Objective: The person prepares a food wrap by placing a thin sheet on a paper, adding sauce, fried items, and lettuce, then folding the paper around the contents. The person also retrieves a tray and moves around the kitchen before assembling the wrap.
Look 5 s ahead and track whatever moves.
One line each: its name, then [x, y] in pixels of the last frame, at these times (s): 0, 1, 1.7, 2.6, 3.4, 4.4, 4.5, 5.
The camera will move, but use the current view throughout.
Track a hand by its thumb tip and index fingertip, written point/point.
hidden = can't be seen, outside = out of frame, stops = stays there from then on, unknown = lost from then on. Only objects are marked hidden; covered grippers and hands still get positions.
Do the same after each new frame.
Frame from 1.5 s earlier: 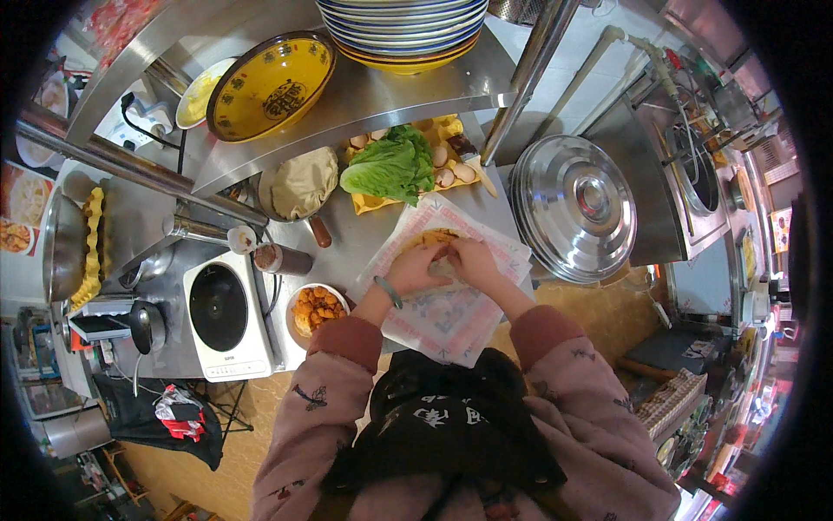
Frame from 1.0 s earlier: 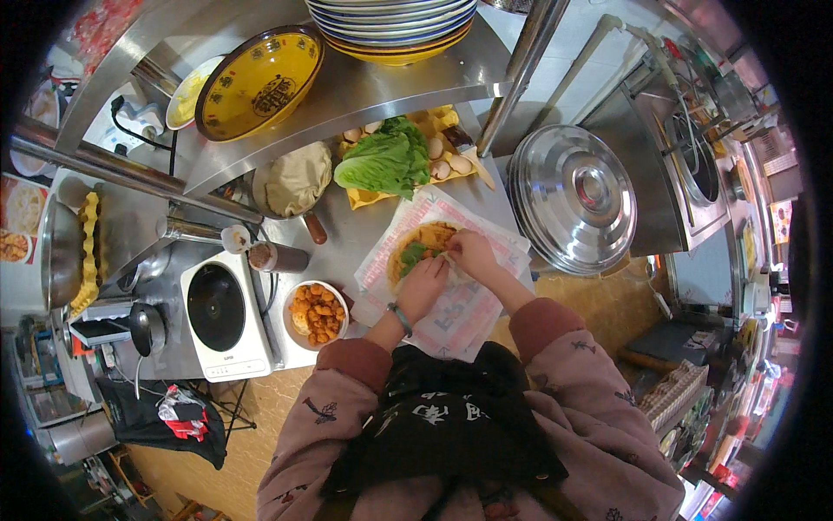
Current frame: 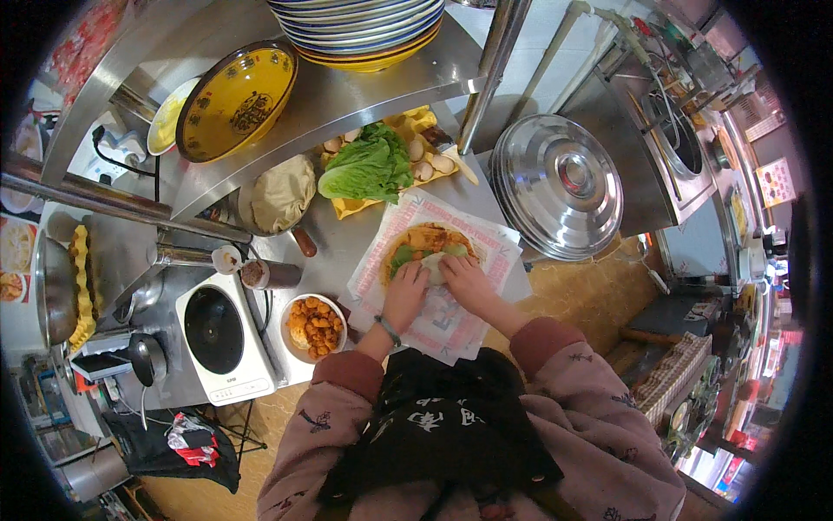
left hand: [423, 293]/[426, 270] [438, 278]/[428, 247] [434, 266]/[428, 236] [439, 251]/[427, 227] [428, 261]/[418, 234] [416, 265]/[401, 244] [418, 264]/[401, 242] [426, 264]/[417, 239]
right hand: [449, 282]/[441, 265] [435, 252]/[433, 243] [446, 258]/[439, 237] [427, 205]/[429, 191] [435, 235]/[426, 222] [431, 255]/[423, 245] [430, 255]/[423, 246] [429, 233]/[425, 223]

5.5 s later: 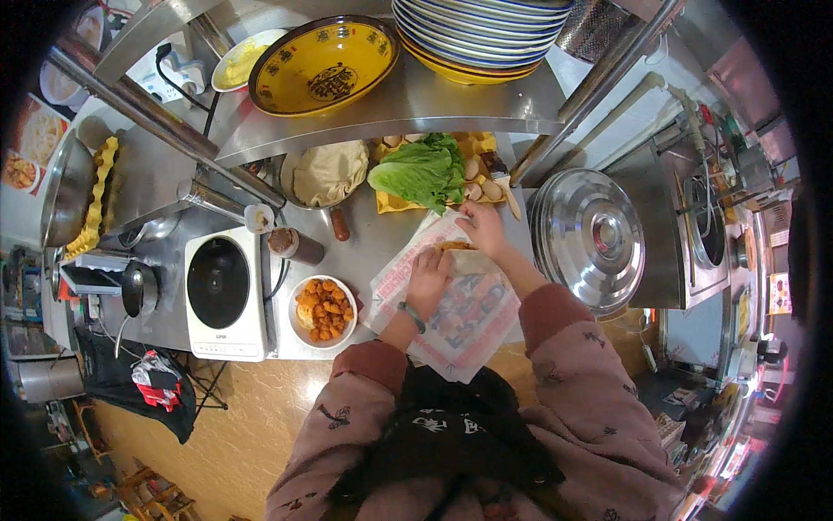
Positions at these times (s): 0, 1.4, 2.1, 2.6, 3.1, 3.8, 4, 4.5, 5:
red-printed wrapping paper sheet: [453, 290] [462, 281] [457, 281] [456, 289] [456, 286] [470, 288] [472, 286] [480, 284] [468, 292]
left hand: [447, 279]/[447, 253] [449, 281]/[460, 258] [445, 287]/[450, 266] [444, 292]/[450, 270] [444, 295]/[448, 275] [461, 300]/[475, 271] [459, 303]/[479, 282] [472, 299]/[487, 280] [472, 294]/[472, 285]
right hand: [455, 221]/[459, 216] [466, 280]/[469, 256] [457, 288]/[462, 267] [454, 292]/[461, 266] [455, 293]/[463, 271] [469, 301]/[475, 273] [508, 290]/[506, 269] [514, 279]/[515, 277] [459, 315]/[461, 306]

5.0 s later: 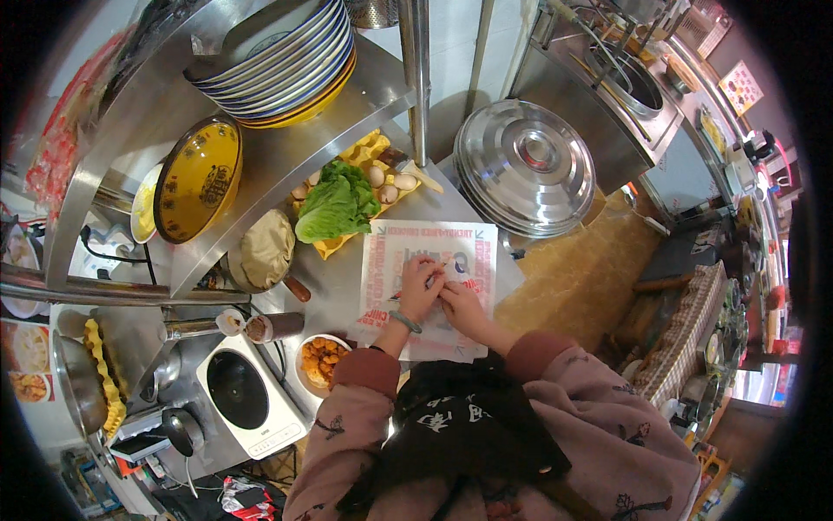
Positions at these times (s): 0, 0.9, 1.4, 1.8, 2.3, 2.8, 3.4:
red-printed wrapping paper sheet: [433, 281] [438, 284] [437, 292] [441, 298] [443, 304] [438, 289] [443, 292]
left hand: [442, 279]/[438, 271] [435, 303]/[428, 281] [437, 304]/[430, 285] [439, 310]/[434, 286] [440, 318]/[429, 289] [431, 307]/[422, 285] [431, 309]/[431, 287]
right hand: [442, 304]/[439, 295] [448, 276]/[440, 257] [451, 290]/[447, 280] [452, 290]/[444, 280] [460, 313]/[444, 283] [455, 295]/[443, 278] [456, 288]/[445, 283]

